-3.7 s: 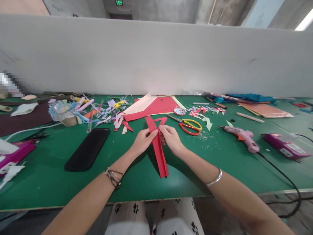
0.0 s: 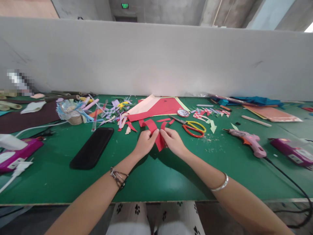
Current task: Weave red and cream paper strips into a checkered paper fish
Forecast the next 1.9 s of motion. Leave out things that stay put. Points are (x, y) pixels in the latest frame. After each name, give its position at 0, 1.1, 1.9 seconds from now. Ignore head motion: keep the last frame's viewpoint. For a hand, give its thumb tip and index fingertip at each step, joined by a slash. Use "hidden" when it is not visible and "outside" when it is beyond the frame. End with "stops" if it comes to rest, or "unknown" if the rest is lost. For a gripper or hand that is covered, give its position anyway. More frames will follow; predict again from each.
red paper strip: (156, 130) (153, 127) (154, 123)
left hand: (159, 130)/(152, 141) (158, 129)/(152, 140) (161, 129)/(157, 136)

